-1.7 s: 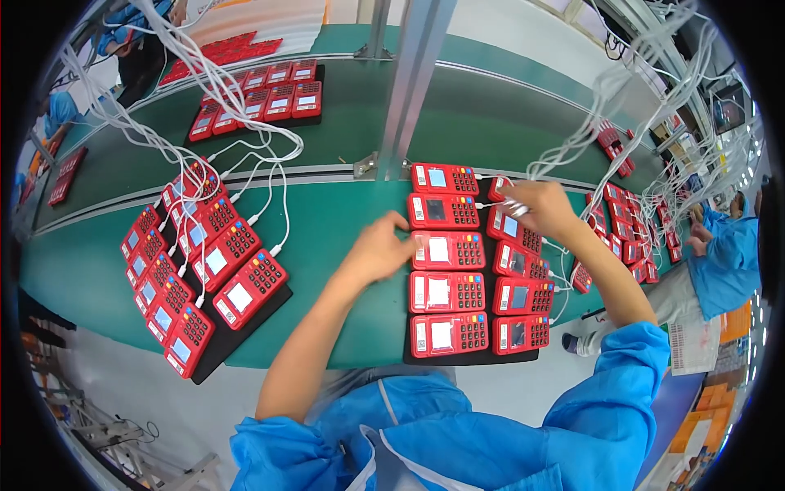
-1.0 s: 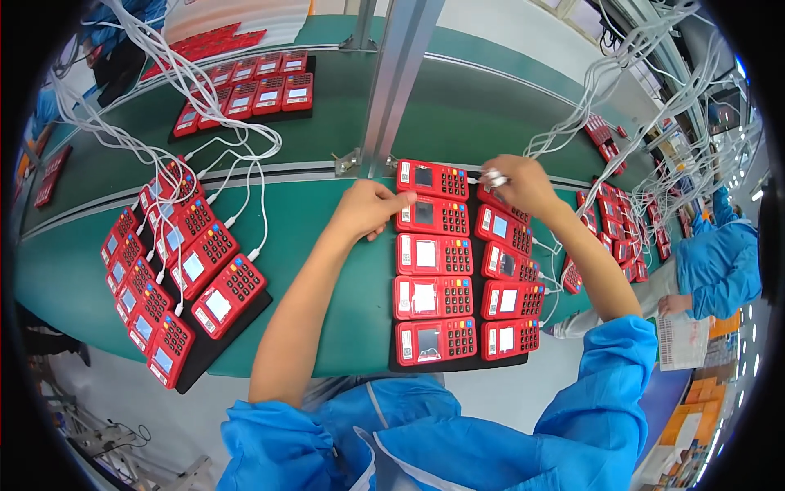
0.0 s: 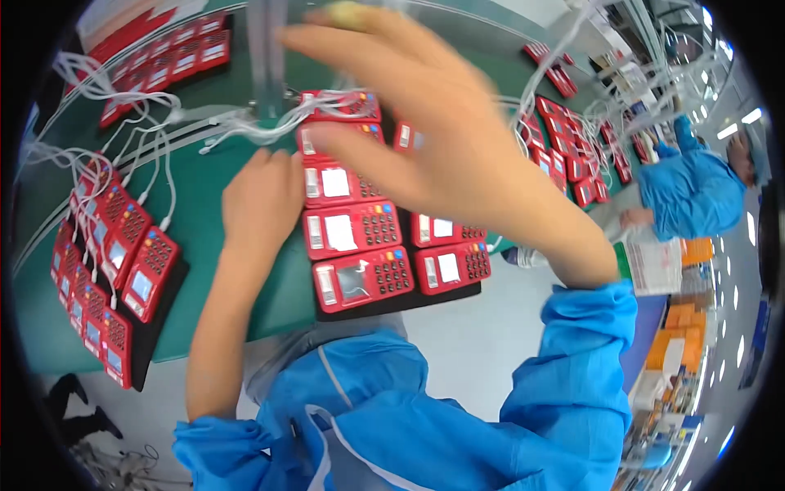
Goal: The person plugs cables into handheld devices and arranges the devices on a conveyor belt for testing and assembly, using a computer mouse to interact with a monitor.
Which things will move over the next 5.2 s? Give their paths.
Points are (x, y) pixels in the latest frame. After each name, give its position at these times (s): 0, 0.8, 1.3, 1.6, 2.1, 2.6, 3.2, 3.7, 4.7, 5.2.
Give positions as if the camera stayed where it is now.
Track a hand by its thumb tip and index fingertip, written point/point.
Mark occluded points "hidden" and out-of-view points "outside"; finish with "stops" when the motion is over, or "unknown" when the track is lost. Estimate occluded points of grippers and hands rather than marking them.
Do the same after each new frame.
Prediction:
bundle of white cables: (288, 120) (373, 76) stops
bundle of white cables: (530, 98) (521, 137) (515, 143) (523, 135) (505, 114) (506, 90) (506, 75) (485, 52) (512, 92) (512, 92)
left hand: (300, 166)/(289, 180) (452, 302)/(463, 229) (453, 304)/(461, 228) (454, 305)/(465, 230) (454, 300)/(454, 207) (458, 281)/(453, 192) (425, 186)/(415, 133) (419, 117)/(406, 99) (399, 92)/(381, 101) (348, 102)/(342, 96)
right hand: (339, 147)/(332, 54) (495, 235)/(500, 219) (475, 247)/(482, 235) (480, 246)/(484, 235) (476, 217)/(475, 198) (479, 198)/(483, 164) (465, 149)/(473, 148) (449, 136)/(450, 131) (463, 133)/(453, 118) (443, 136)/(434, 123)

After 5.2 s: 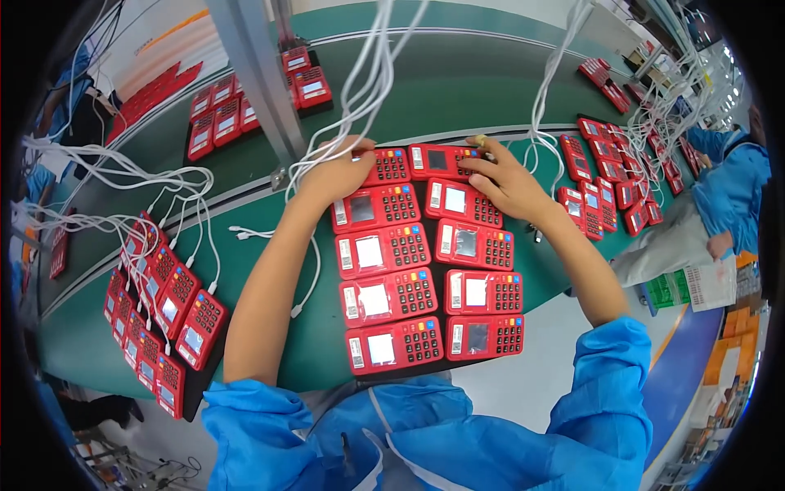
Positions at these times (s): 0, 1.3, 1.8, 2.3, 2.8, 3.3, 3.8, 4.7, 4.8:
red handheld terminal: (383, 250) (383, 250) (383, 250) (383, 250) (383, 250) (383, 250) (379, 246) (566, 155) (555, 153)
left hand: (371, 154)/(366, 146) (384, 203)/(376, 157) (387, 239)/(365, 179) (388, 269)/(367, 214) (390, 292)/(365, 227) (399, 337)/(363, 262) (359, 254)/(323, 220) (410, 371)/(406, 311) (409, 361)/(405, 300)
right hand: (472, 178)/(463, 164) (488, 232)/(488, 194) (490, 248)/(482, 197) (497, 291)/(500, 233) (500, 325)/(507, 269) (507, 329)/(507, 278) (470, 256)/(462, 226) (554, 151)/(572, 145) (563, 136)/(573, 133)

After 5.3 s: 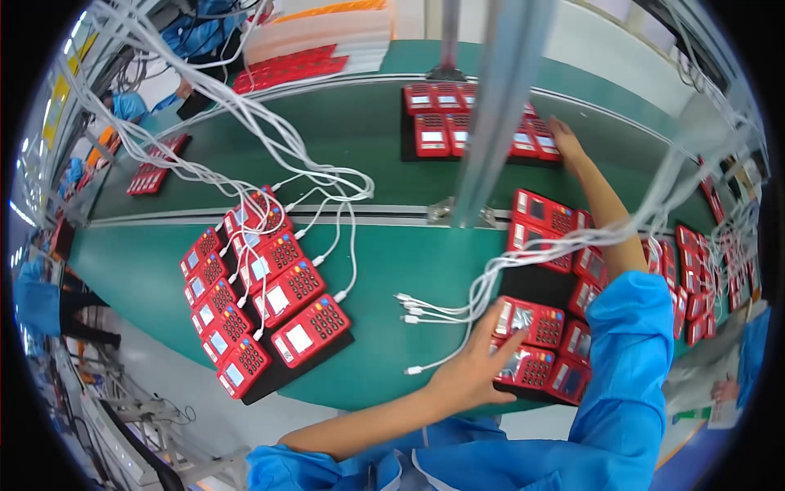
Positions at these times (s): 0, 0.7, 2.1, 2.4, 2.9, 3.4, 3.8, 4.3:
bundle of white cables: (564, 245) (564, 245) (564, 245) (564, 245) (579, 253) (613, 290) (453, 316) (648, 364)
black tray of red terminals: (567, 292) (580, 270) (619, 160) stops
black tray of red terminals: (472, 123) (397, 120) (409, 118) (421, 120) (504, 161) (557, 222) (560, 322) (559, 320)
left hand: (513, 395)/(525, 330) (522, 353)/(527, 291) (508, 378)/(515, 365) (515, 375)/(518, 361) (506, 344)/(492, 281) (473, 320)/(460, 321) (391, 434)/(406, 444) (562, 457)/(550, 443)
right hand: (555, 112)/(552, 123) (569, 171)/(572, 146) (493, 98)/(492, 102) (496, 106)/(494, 115) (581, 176)/(574, 177) (587, 277)/(585, 286) (556, 396)/(552, 405) (482, 468)/(508, 428)

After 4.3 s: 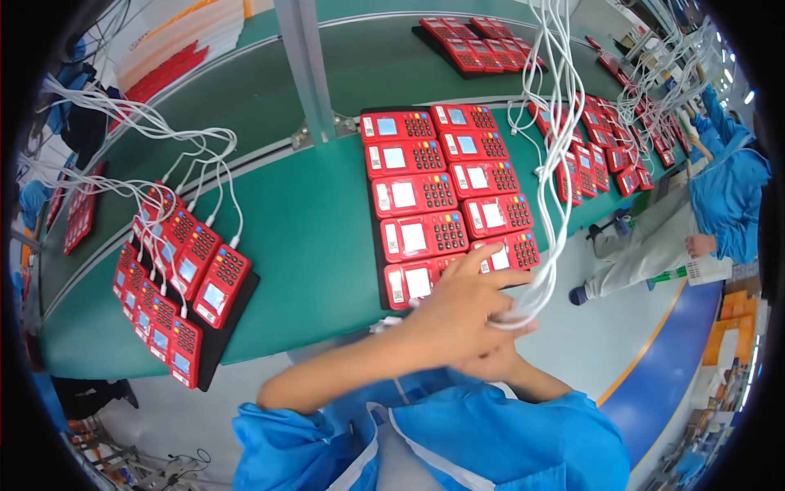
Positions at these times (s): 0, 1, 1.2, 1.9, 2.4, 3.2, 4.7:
bundle of white cables: (554, 184) (439, 185) (449, 188) (506, 157) (530, 98) (529, 71) (518, 87)
left hand: (517, 325)/(499, 316) (379, 278)/(390, 225) (347, 278)/(363, 218) (443, 235)/(464, 227) (351, 131)/(349, 152) (366, 131)/(361, 128) (379, 159)/(365, 183)
right hand: (441, 369)/(446, 315) (446, 256)/(396, 258) (423, 273)/(384, 273) (453, 221)/(415, 183) (469, 135)/(468, 132) (434, 81)/(434, 88) (466, 128)/(460, 136)

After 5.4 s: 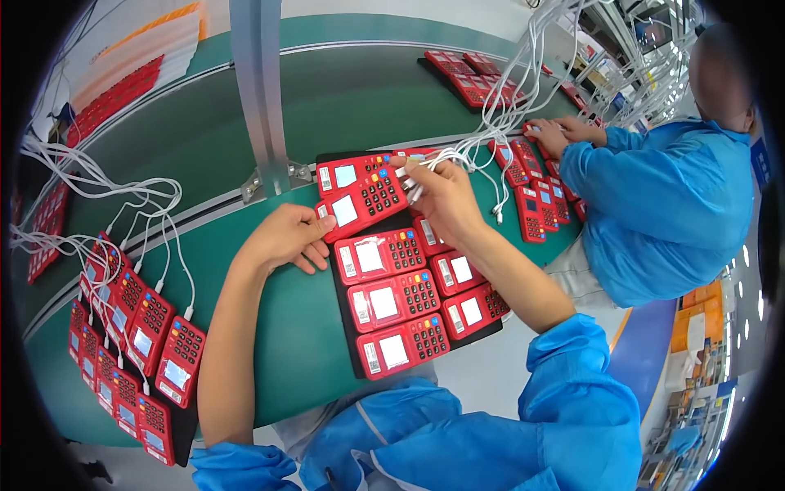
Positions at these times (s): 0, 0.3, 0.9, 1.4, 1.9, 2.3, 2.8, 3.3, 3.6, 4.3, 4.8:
bundle of white cables: (485, 135) (479, 132) (487, 146) (476, 143) (473, 145) (478, 142) (487, 155) (484, 156) (484, 164) (474, 184) (477, 178)
left hand: (339, 216)/(326, 238) (321, 216)/(311, 239) (355, 238)/(320, 261) (352, 261)/(332, 279) (353, 264)/(331, 280) (351, 262)/(330, 279) (352, 265)/(329, 251) (370, 309)/(340, 327) (364, 310)/(342, 326) (361, 312)/(342, 330) (366, 309)/(343, 332)
right hand: (412, 163)/(396, 162) (390, 161)/(380, 167) (450, 207)/(442, 206) (440, 213)/(438, 216) (443, 212)/(438, 214) (430, 209)/(428, 209) (477, 262)/(470, 263) (450, 252)/(452, 251) (451, 257)/(439, 260) (455, 254)/(445, 262) (464, 279)/(466, 286)

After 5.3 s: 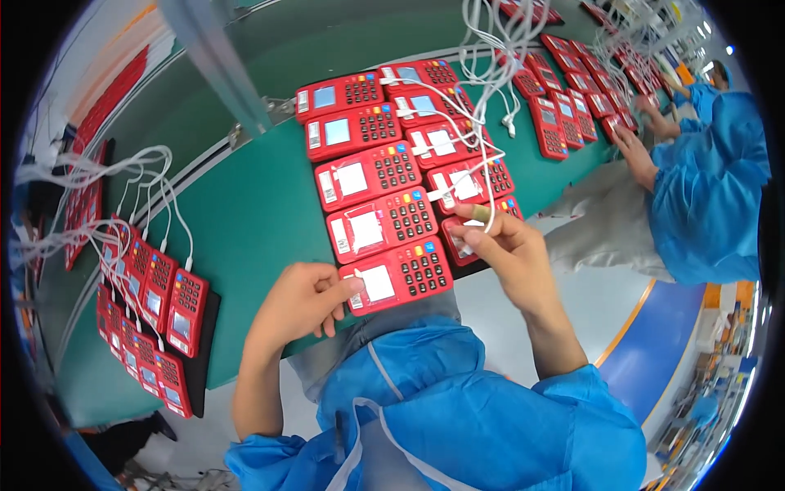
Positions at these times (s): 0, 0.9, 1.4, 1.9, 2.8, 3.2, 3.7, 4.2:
bundle of white cables: (505, 80) (505, 80) (506, 24) (691, 184) (555, 219) (557, 232) (565, 227) (593, 189)
red handheld terminal: (395, 275) (394, 276) (398, 277) (389, 280) (393, 291) stops
left hand: (361, 284)/(341, 306) (362, 280)/(343, 304) (356, 279)/(343, 301) (349, 284)/(337, 305) (429, 403)/(430, 380) (444, 342)/(450, 266) (483, 325)/(486, 279) (468, 263)/(478, 253)
right hand: (469, 230)/(466, 237) (453, 230)/(455, 244) (454, 44)/outside (608, 225)/(598, 218) (533, 298)/(508, 333) (481, 293)/(423, 295) (477, 324)/(445, 280) (526, 283)/(453, 198)

